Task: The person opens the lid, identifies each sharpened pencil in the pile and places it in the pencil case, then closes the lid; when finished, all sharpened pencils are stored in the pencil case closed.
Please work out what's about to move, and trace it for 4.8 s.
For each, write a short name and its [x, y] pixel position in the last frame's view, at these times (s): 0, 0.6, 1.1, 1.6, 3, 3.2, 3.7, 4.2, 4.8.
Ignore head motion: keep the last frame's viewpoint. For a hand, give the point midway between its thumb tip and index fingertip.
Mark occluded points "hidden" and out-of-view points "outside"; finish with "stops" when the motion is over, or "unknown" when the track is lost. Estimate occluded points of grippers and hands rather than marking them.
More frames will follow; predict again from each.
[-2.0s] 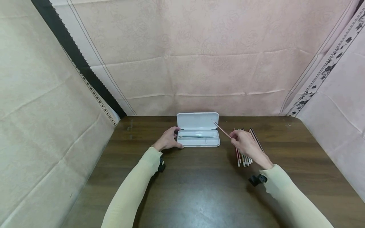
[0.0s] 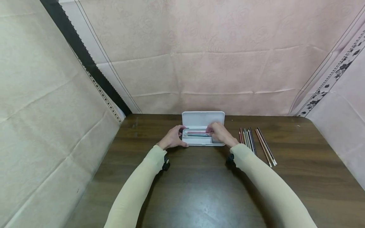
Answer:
right hand: [207, 133] [207, 134] [207, 134] [209, 130] [235, 137] [239, 141] [250, 146] [253, 151] [255, 154]

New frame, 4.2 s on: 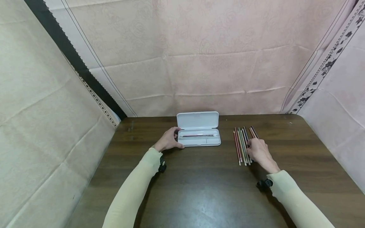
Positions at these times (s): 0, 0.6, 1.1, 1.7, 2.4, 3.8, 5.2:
purple pencil: [248, 144] [249, 143] [248, 143] [249, 139] [232, 134] [199, 131] [197, 134]
right hand: [247, 150] [249, 153] [248, 152] [249, 149] [239, 142] [211, 131] [203, 134]

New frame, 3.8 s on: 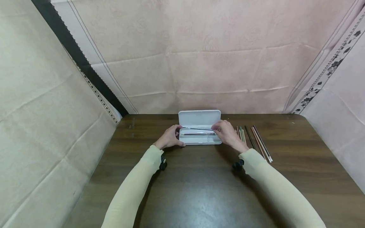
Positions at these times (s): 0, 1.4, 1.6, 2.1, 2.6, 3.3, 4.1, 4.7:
right hand: [212, 130] [204, 132] [204, 133] [205, 133] [205, 130] [219, 131] [235, 141] [246, 149]

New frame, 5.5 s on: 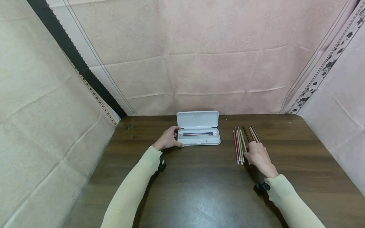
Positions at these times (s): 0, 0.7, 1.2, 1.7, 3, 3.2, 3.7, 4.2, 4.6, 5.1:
pale yellow pencil: [245, 146] [245, 145] [243, 140] [235, 134] [199, 130] stops
right hand: [245, 155] [247, 155] [245, 152] [239, 144] [208, 131] [206, 131] stops

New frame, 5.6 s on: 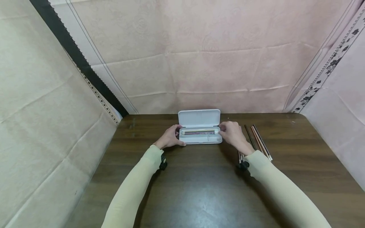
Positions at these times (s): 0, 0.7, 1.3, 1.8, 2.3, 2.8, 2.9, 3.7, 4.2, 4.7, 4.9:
yellow pencil: [242, 139] [242, 139] [242, 139] [242, 139] [244, 145] [244, 145] [244, 145] [240, 136] [226, 130] [211, 126] [207, 127]
right hand: [219, 129] [236, 142] [240, 151] [244, 154] [245, 154] [243, 155] [243, 155] [243, 146] [233, 138] [221, 132] [218, 130]

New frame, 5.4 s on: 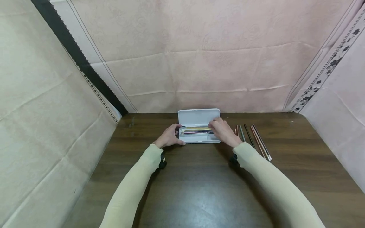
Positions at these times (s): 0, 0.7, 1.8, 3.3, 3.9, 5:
red pencil: [237, 145] [237, 145] [237, 145] [237, 145] [237, 143] [228, 134]
right hand: [209, 127] [205, 128] [208, 126] [235, 148] [237, 149] [230, 144]

